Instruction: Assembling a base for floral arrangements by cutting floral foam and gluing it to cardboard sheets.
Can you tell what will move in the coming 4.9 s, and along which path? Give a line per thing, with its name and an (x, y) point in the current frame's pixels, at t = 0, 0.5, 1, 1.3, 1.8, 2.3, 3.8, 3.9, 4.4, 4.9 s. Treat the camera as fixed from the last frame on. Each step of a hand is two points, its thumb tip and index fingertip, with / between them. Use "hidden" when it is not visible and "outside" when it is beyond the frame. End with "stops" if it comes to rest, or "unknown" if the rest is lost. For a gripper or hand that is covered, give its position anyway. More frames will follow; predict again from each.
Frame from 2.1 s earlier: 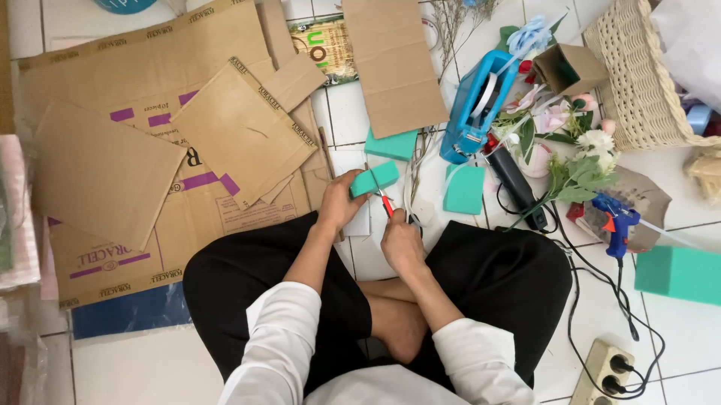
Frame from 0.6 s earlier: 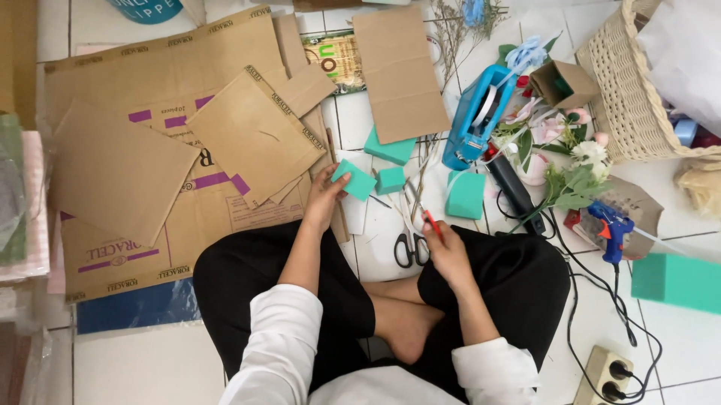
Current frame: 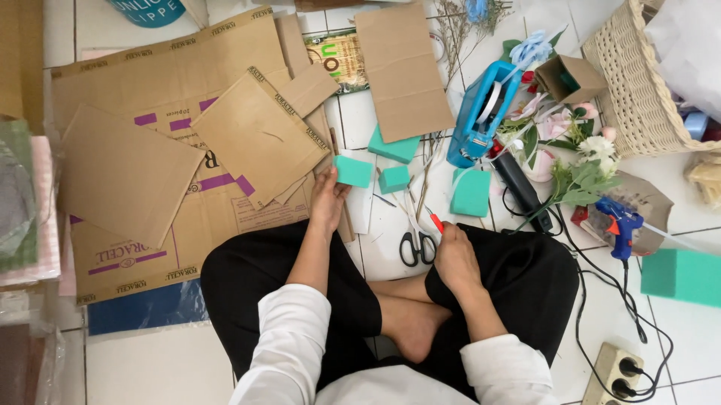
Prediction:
red utility knife: (437, 223) (449, 188) (431, 180) stops
small green foam block: (394, 179) (394, 179) (394, 179) (394, 179) (394, 179) (394, 179) (394, 179) (394, 180) (413, 202) (421, 221)
square cardboard piece with printed edge and purple mark: (261, 137) (261, 137) (261, 136) (247, 134) (234, 146) (256, 154) stops
plain rectangular cardboard sheet: (404, 71) (404, 71) (404, 71) (404, 71) (404, 71) (400, 70) (261, 118) (250, 128) (375, 159) (366, 163)
left hand: (335, 163)/(338, 166) (312, 152)/(322, 154) (274, 182)/(229, 187) (242, 171)/(239, 169) (256, 175)/(240, 172) (270, 180)/(222, 169) (238, 170)/(236, 166) (232, 174)/(229, 167) (339, 186)/(337, 175) (323, 184)/(316, 171)
right hand: (446, 244)/(445, 226) (442, 208)/(456, 183) (433, 201)/(441, 174) (430, 201)/(434, 176) (420, 205)/(418, 188) (432, 119)/(430, 114) (400, 181)/(417, 152) (388, 197)/(405, 154) (427, 192)/(431, 178) (497, 187)/(506, 188)

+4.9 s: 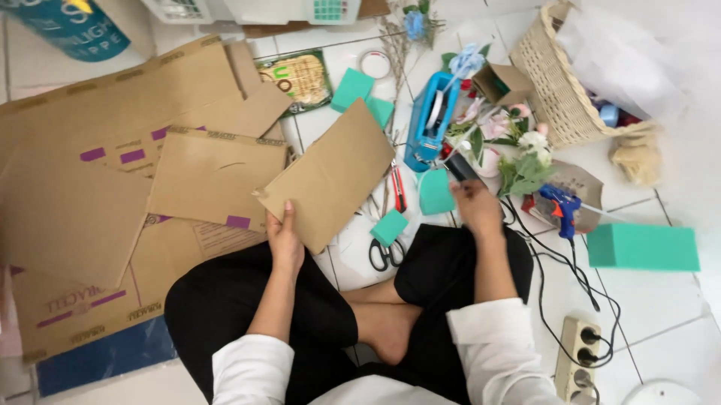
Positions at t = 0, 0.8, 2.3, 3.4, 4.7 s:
plain rectangular cardboard sheet: (329, 175) (338, 182) (364, 187) (362, 188) (317, 173)
blue hot glue gun: (563, 206) (597, 213) (338, 222) (345, 216) (553, 224)
left hand: (288, 199)/(280, 187) (294, 201)/(292, 191) (322, 220)/(323, 208) (320, 217)/(320, 202) (286, 208)/(280, 196)
right hand: (454, 186)/(463, 186) (577, 222)/(591, 228) (337, 233)/(354, 234) (347, 227)/(366, 225) (378, 246)/(399, 214)

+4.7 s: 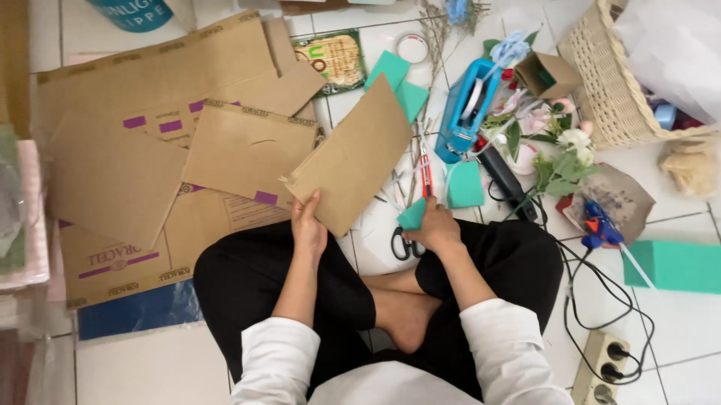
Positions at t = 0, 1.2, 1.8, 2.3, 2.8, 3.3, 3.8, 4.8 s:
small green foam block: (413, 214) (362, 190) (371, 175) (361, 184) (348, 189) (344, 184) (333, 188) (299, 181)
plain rectangular cardboard sheet: (350, 158) (374, 153) (371, 149) (369, 149) (371, 151) (367, 151) (362, 149) (346, 160)
left hand: (317, 190)/(311, 177) (344, 194)/(344, 179) (345, 194)/(349, 182) (346, 193)/(352, 185) (346, 197)/(350, 185) (329, 197)/(324, 168) (355, 205)/(326, 180) (306, 184)/(290, 183)
right hand: (404, 236)/(428, 206) (355, 199)/(376, 166) (374, 186)/(389, 161) (364, 201)/(388, 162) (349, 205)/(372, 171) (350, 206)/(381, 163) (339, 210)/(360, 178) (417, 190)/(432, 176)

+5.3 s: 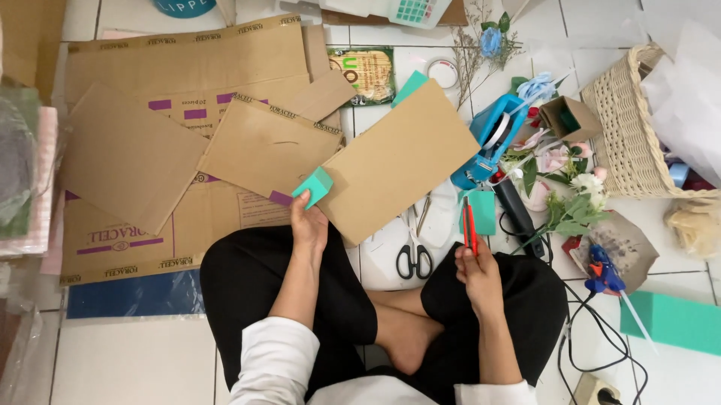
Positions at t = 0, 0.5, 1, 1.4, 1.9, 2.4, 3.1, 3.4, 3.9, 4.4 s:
red utility knife: (469, 227) (386, 207) (371, 199) (367, 205) (376, 229) (416, 245) (356, 196) (375, 220) (384, 241) (433, 226)
small green foam block: (313, 187) (338, 194) (341, 194) (341, 193) (338, 192) (326, 187) (326, 188) (331, 188) (328, 189) (330, 194)
plain rectangular cardboard sheet: (392, 161) (409, 182) (409, 180) (411, 185) (401, 183) (394, 168) (399, 167) (383, 168) (382, 169) (388, 174)
left hand: (306, 190)/(309, 180) (342, 203)/(334, 185) (346, 202)/(336, 186) (349, 199)/(335, 186) (347, 197)/(331, 187) (333, 195)/(319, 182) (330, 195)/(320, 184) (336, 195)/(325, 184) (333, 192)/(321, 184) (340, 213)/(318, 185)
right hand: (468, 251)/(465, 232) (392, 221)/(390, 224) (373, 213)/(380, 216) (370, 221)/(378, 226) (378, 245)/(386, 252) (418, 259)/(423, 265) (359, 212)/(368, 216) (379, 237)/(388, 240) (387, 256)/(396, 258) (432, 236)/(452, 214)

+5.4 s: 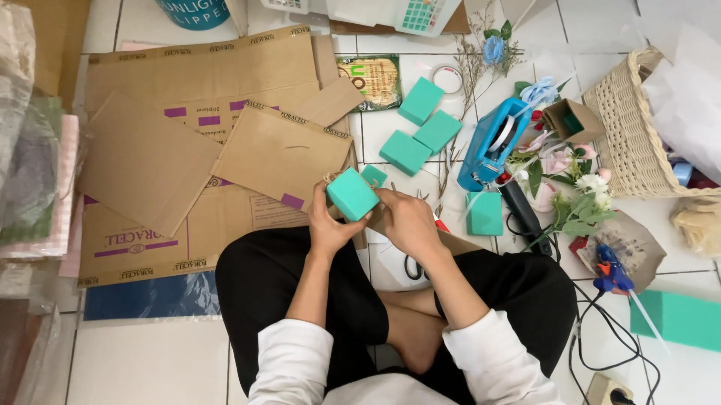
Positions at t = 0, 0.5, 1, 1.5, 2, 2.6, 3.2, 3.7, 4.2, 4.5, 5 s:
plain rectangular cardboard sheet: (406, 225) (412, 193) (409, 189) (414, 188) (412, 196) (429, 193) (423, 194) (425, 191) (419, 191) (421, 201) (425, 213)
blue hot glue gun: (612, 272) (612, 272) (614, 272) (623, 264) (474, 228) (416, 207) (432, 204) (423, 205) (425, 207) (516, 213) (594, 269)
left hand: (372, 216)/(334, 180) (367, 217)/(338, 185) (359, 214)/(340, 191) (359, 210)/(343, 190) (364, 208)/(349, 186) (351, 210)/(346, 188) (352, 210)/(348, 187) (348, 206)/(345, 184) (347, 205)/(344, 185) (353, 210)/(348, 185) (365, 222)/(355, 191)
right hand: (388, 210)/(375, 202) (442, 204)/(439, 183) (607, 285)/(609, 293) (587, 269)/(595, 274) (464, 250)/(468, 256) (410, 220)/(421, 222) (423, 215)/(436, 222) (419, 217)/(432, 222) (420, 219)/(435, 225) (505, 224)/(517, 233) (594, 275)/(618, 274)

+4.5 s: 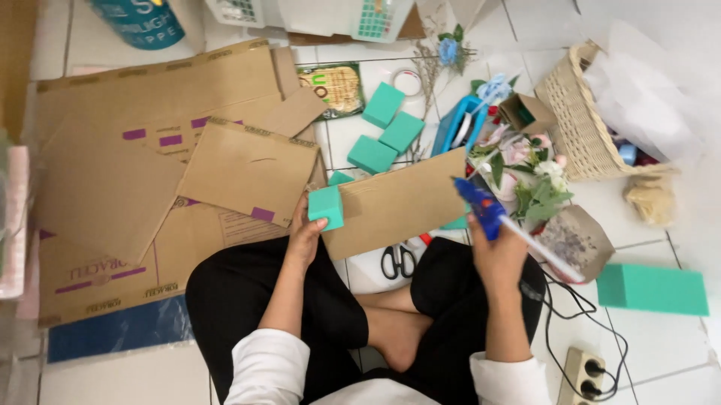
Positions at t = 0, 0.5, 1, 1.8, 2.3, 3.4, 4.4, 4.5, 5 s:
red utility knife: (426, 239) (426, 239) (426, 239) (426, 239) (426, 239) (426, 239) (340, 195) (346, 196) (350, 210)
small green foam block: (326, 208) (334, 213) (334, 220) (333, 203) (355, 199) (323, 199) (318, 200) (324, 200) (326, 201)
plain rectangular cardboard sheet: (392, 204) (397, 215) (393, 217) (376, 235) (414, 216) (369, 196) (371, 195) (373, 202) (370, 208)
blue hot glue gun: (481, 207) (561, 252) stops
left hand: (326, 219)/(319, 194) (339, 229)/(326, 199) (341, 243)/(327, 201) (352, 222)/(312, 188) (335, 213)/(333, 197) (341, 191)/(313, 191) (331, 185)/(311, 189) (336, 186)/(321, 189) (340, 191)/(323, 189)
right hand: (473, 218)/(485, 226) (564, 258)/(585, 255) (407, 211)/(387, 177) (369, 234)/(352, 205) (360, 224)/(374, 192) (452, 229)/(450, 226) (356, 222)/(344, 194) (359, 221)/(349, 194) (360, 232)/(353, 209)

